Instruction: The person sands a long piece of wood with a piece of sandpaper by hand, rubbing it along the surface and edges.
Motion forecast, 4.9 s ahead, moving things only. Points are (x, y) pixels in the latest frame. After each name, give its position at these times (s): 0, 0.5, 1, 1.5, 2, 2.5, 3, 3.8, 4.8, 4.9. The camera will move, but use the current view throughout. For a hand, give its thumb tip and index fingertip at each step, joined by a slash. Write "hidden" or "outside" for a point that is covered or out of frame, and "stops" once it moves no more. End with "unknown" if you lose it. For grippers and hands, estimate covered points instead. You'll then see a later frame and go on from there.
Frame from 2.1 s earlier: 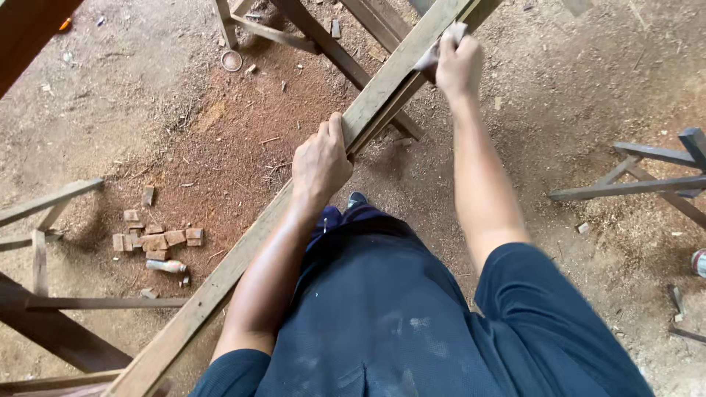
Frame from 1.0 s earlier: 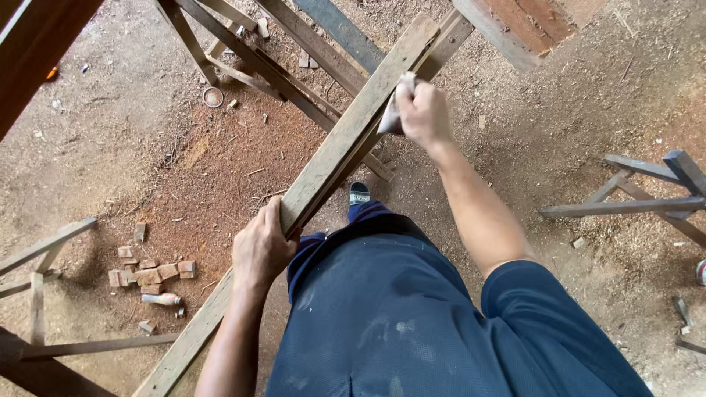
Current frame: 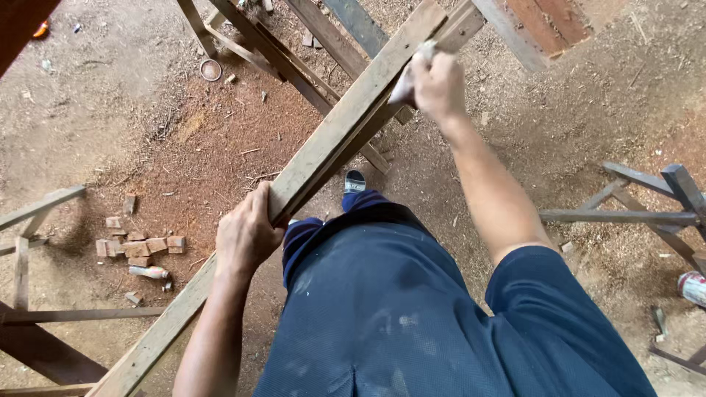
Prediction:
long wooden plank: (265, 210) (265, 207) (242, 224) (245, 223) (255, 215) (259, 207) (255, 208) (251, 206) (242, 234) (245, 228)
folded piece of sandpaper: (410, 77) (427, 53) (386, 88) (386, 86) (391, 88) (435, 38) (417, 48) (378, 101) (403, 62) (406, 53)
left hand: (283, 212)/(264, 180) (285, 216)/(264, 181) (365, 141)/(328, 79) (355, 105)/(338, 89) (352, 111)/(333, 84) (352, 113)/(334, 85) (356, 112)/(331, 82) (347, 119)/(331, 81) (322, 177)/(307, 155) (315, 175)/(303, 149)
right hand: (422, 54)/(416, 77) (442, 24)/(426, 52) (393, 67)/(389, 88) (400, 63)/(394, 86) (408, 52)/(401, 77) (441, 14)/(430, 39) (430, 29)/(421, 50) (392, 72)/(387, 104) (417, 59)/(415, 54) (414, 53)/(413, 60)

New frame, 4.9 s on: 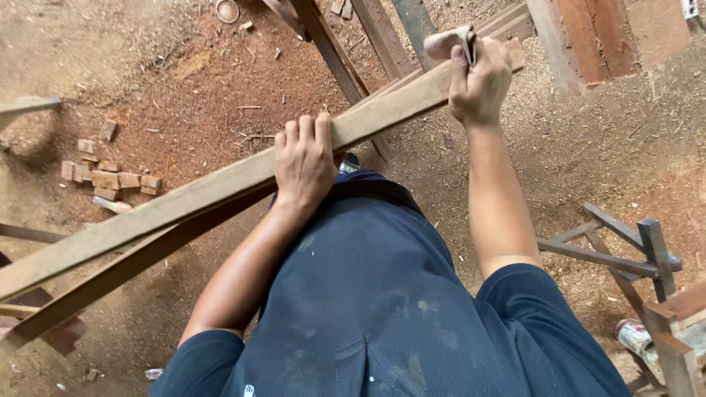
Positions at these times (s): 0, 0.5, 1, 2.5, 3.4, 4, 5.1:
long wooden plank: (240, 179) (256, 183) (259, 182) (231, 186) (222, 177) (233, 163) (233, 168)
folded piece of sandpaper: (452, 45) (480, 23) (459, 52) (305, 147) (375, 69) (449, 72) (406, 104)
left hand: (327, 144)/(323, 113) (280, 191)/(240, 183) (273, 196)/(246, 169) (285, 181)/(245, 166) (259, 182)/(216, 173) (248, 171)/(212, 163) (238, 167)/(212, 169)
right hand: (461, 47)/(456, 55) (487, 36)/outside (457, 42)/(462, 26) (341, 119)/(323, 114) (356, 80)/(363, 46) (469, 44)/(462, 52) (407, 91)/(411, 86)

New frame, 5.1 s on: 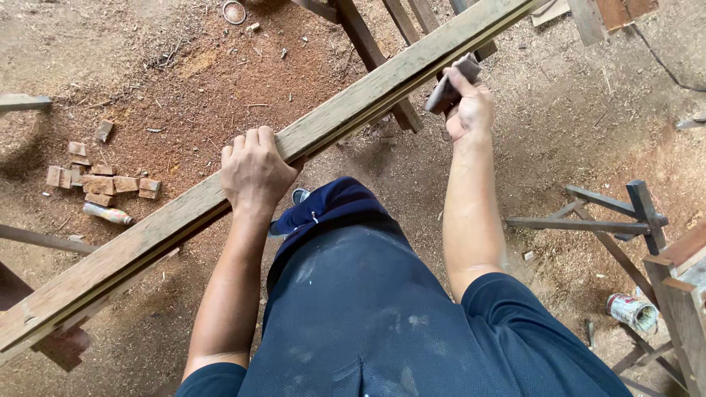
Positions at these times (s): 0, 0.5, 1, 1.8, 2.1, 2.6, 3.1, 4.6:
folded piece of sandpaper: (451, 85) (446, 67) (474, 39) (386, 112) (435, 74) (416, 81) (417, 89) (443, 85)
left hand: (293, 143)/(267, 145) (298, 143)/(267, 143) (303, 151)/(268, 142) (278, 144)/(271, 148) (297, 153)/(270, 152) (292, 149)/(272, 147) (292, 146)/(274, 149) (304, 165)/(271, 155)
right hand: (456, 71)/(456, 68) (471, 43)/(452, 56) (504, 8)/(486, 23) (419, 70)/(411, 88) (458, 47)/(444, 62) (437, 56)/(422, 75) (439, 60)/(421, 79) (440, 89)/(432, 85)

